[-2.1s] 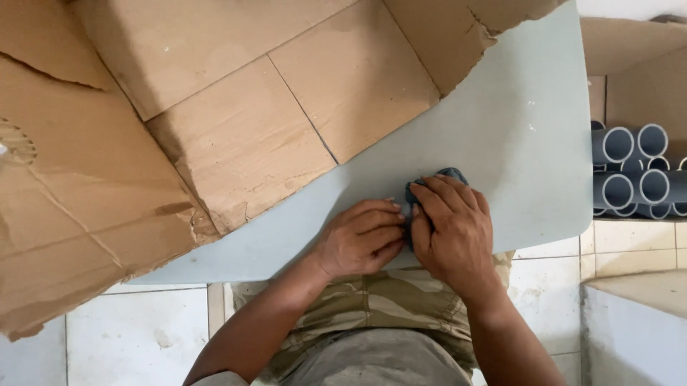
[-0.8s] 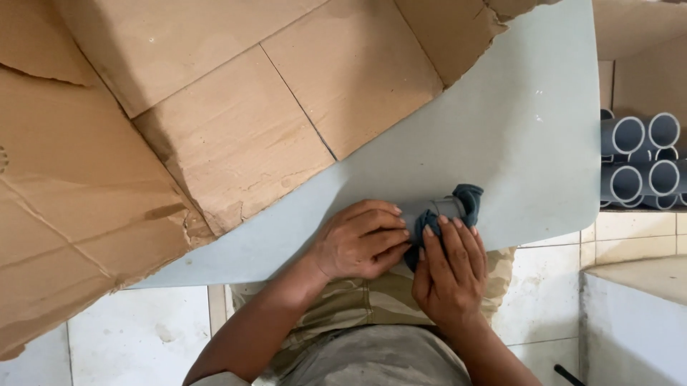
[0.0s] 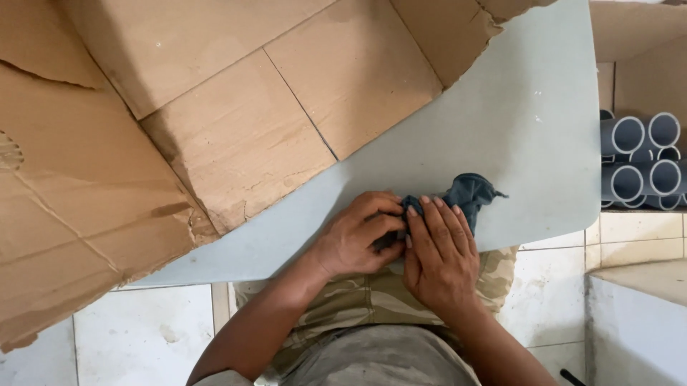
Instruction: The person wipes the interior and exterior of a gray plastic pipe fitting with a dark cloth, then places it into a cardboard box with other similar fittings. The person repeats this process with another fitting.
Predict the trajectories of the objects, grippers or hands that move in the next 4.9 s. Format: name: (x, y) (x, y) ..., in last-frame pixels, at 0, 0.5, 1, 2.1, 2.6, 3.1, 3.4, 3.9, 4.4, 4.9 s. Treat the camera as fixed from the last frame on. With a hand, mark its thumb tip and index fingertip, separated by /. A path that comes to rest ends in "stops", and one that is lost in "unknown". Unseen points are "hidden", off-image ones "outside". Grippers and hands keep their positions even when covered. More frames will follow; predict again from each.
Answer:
dark blue cloth: (464, 195) (458, 205) (434, 199) (431, 203) (435, 218) (465, 212) (476, 204) (459, 186) (435, 216) (457, 197)
gray plastic pipe fitting: (406, 217) (428, 204) (414, 206) (416, 200) (417, 200) (417, 200) (418, 197) (409, 203) (421, 197) (415, 195)
left hand: (408, 239)/(406, 228) (413, 234)/(409, 220) (408, 231)/(409, 220) (409, 228)/(411, 224) (405, 227)/(404, 221) (404, 226)/(404, 202) (404, 226)/(407, 211) (404, 223)/(406, 217) (403, 224)/(403, 220) (396, 225)/(396, 202)
right hand: (410, 237)/(407, 209) (424, 237)/(428, 211) (427, 209)/(440, 182) (439, 216)/(436, 182) (454, 216)/(444, 194) (442, 238)/(437, 213) (439, 223)/(431, 195) (432, 214)/(418, 185) (446, 230)/(444, 216) (400, 230)/(384, 205)

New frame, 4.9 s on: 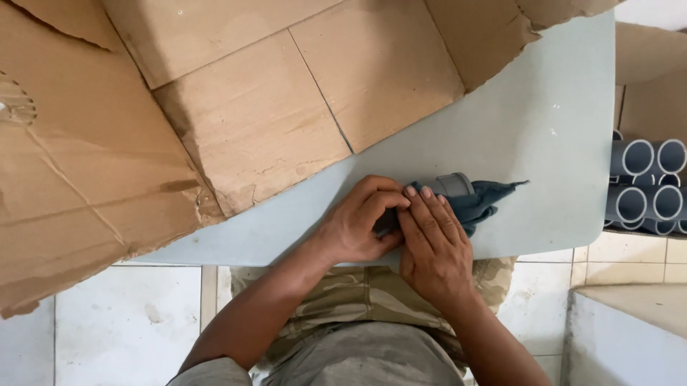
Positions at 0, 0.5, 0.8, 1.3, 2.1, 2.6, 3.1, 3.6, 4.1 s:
dark blue cloth: (472, 202) (443, 205) (456, 199) (458, 205) (458, 212) (453, 232) (487, 201) (473, 198) (436, 213)
gray plastic pipe fitting: (427, 195) (424, 200) (431, 202) (432, 205) (437, 207) (438, 197) (435, 197) (434, 203) (423, 214)
left hand: (404, 224)/(409, 200) (416, 226)/(427, 209) (421, 228)/(431, 217) (422, 230)/(431, 219) (423, 235)/(431, 224) (420, 222)/(430, 216) (416, 235)/(418, 207) (420, 236)/(424, 227) (418, 235)/(418, 241)
right hand: (411, 229)/(398, 202) (431, 210)/(446, 178) (430, 239)/(446, 204) (465, 224)/(454, 205) (465, 226)/(465, 210) (458, 245)/(454, 230) (420, 235)/(421, 205) (431, 234)/(429, 202) (432, 237)/(433, 205)

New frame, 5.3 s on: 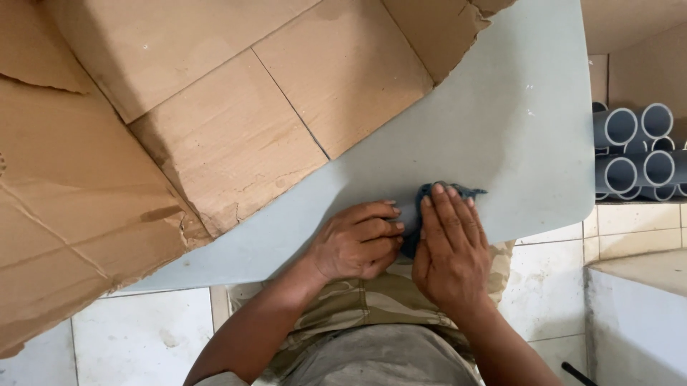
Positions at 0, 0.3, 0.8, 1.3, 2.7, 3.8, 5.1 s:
dark blue cloth: (425, 202) (423, 212) (452, 200) (437, 215) (443, 189) (424, 183) (438, 178)
gray plastic pipe fitting: (407, 217) (406, 214) (411, 214) (415, 209) (390, 207) (399, 184) (418, 186)
left hand: (399, 246)/(399, 246) (404, 243)/(395, 244) (403, 242)/(401, 221) (402, 233)/(408, 225) (396, 233)/(406, 210) (400, 213)/(396, 194) (415, 220)/(415, 220)
right hand: (428, 230)/(422, 199) (432, 239)/(420, 213) (418, 242)/(409, 210) (451, 225)/(443, 198) (429, 221)/(421, 200) (421, 228)/(409, 203) (449, 214)/(421, 192)

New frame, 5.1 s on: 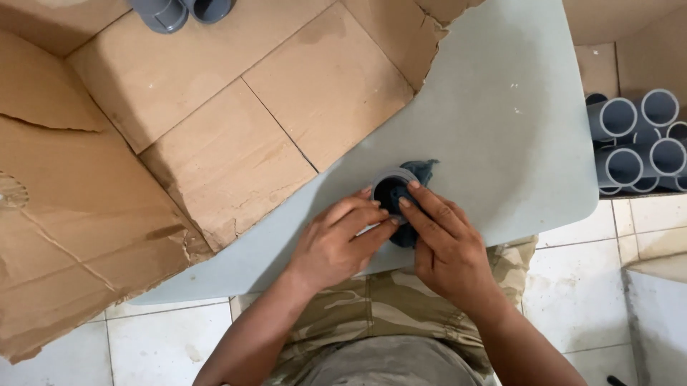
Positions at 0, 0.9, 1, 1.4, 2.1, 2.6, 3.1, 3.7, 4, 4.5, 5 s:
dark blue cloth: (413, 184) (407, 188) (406, 193) (408, 190) (406, 194) (404, 196) (403, 206) (401, 217) (402, 211) (401, 207) (397, 209)
gray plastic pipe fitting: (394, 193) (388, 203) (386, 204) (392, 204) (390, 207) (390, 209) stops
left hand: (393, 226)/(395, 226) (380, 224)/(380, 222) (373, 227)/(383, 228) (386, 228)/(386, 222) (383, 230)/(385, 231) (382, 230)/(387, 227) (379, 237)/(390, 234) (379, 237)/(388, 239) (380, 235)/(391, 243) (383, 237)/(400, 222) (369, 233)/(381, 229)
right hand: (428, 219)/(397, 199) (420, 232)/(398, 206) (416, 237)/(395, 210) (418, 237)/(398, 209) (413, 240)/(393, 211) (420, 242)/(397, 217) (417, 248)/(399, 218) (418, 258)/(398, 228) (422, 246)/(399, 219) (424, 240)/(396, 215) (422, 239)/(396, 215)

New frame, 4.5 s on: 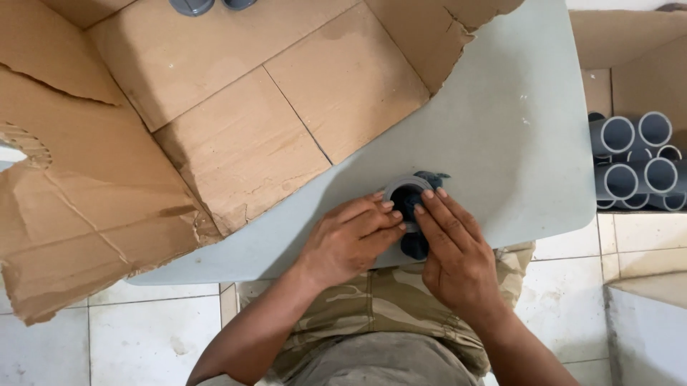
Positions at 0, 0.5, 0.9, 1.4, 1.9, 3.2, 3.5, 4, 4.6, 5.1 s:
dark blue cloth: (419, 199) (414, 202) (414, 205) (413, 204) (412, 200) (421, 184) (416, 195) (416, 195) (414, 200) (430, 182)
gray plastic pipe fitting: (407, 202) (403, 200) (402, 201) (400, 201) (401, 201) (400, 196) (402, 196) (406, 194) (358, 201) (362, 211)
left hand: (402, 225)/(420, 212) (387, 222)/(399, 218) (381, 221)/(391, 222) (404, 225)/(408, 229) (396, 235)/(409, 234) (400, 225)/(406, 230) (396, 226)/(401, 227) (392, 218)/(404, 215) (381, 219)/(379, 184) (355, 238)/(344, 191)
right hand: (439, 232)/(413, 206) (437, 231)/(412, 207) (439, 231)/(409, 211) (436, 233)/(408, 211) (423, 234)/(408, 211) (428, 245)/(411, 209) (450, 237)/(413, 211) (442, 227)/(417, 203) (413, 217)/(413, 191) (387, 223)/(381, 181)

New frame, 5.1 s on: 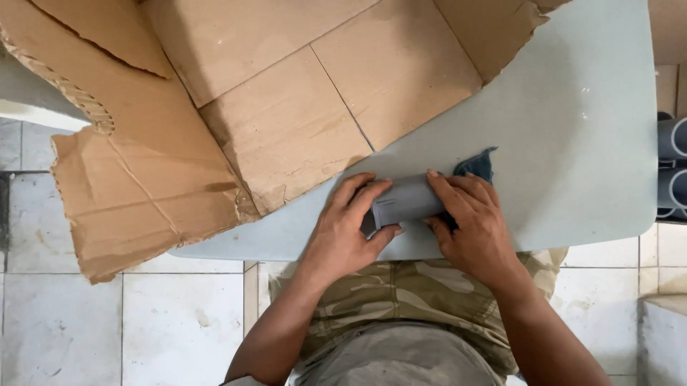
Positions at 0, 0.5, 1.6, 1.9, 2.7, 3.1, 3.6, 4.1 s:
gray plastic pipe fitting: (406, 200) (419, 198) (681, 178) (673, 176) outside hidden hidden hidden
left hand: (396, 227)/(390, 179) (414, 221)/(408, 167) (630, 194)/outside (626, 195)/(679, 152) outside outside outside outside
right hand: (428, 215)/(429, 171) (417, 217)/(432, 174) (657, 194)/outside (654, 201)/outside outside outside outside outside

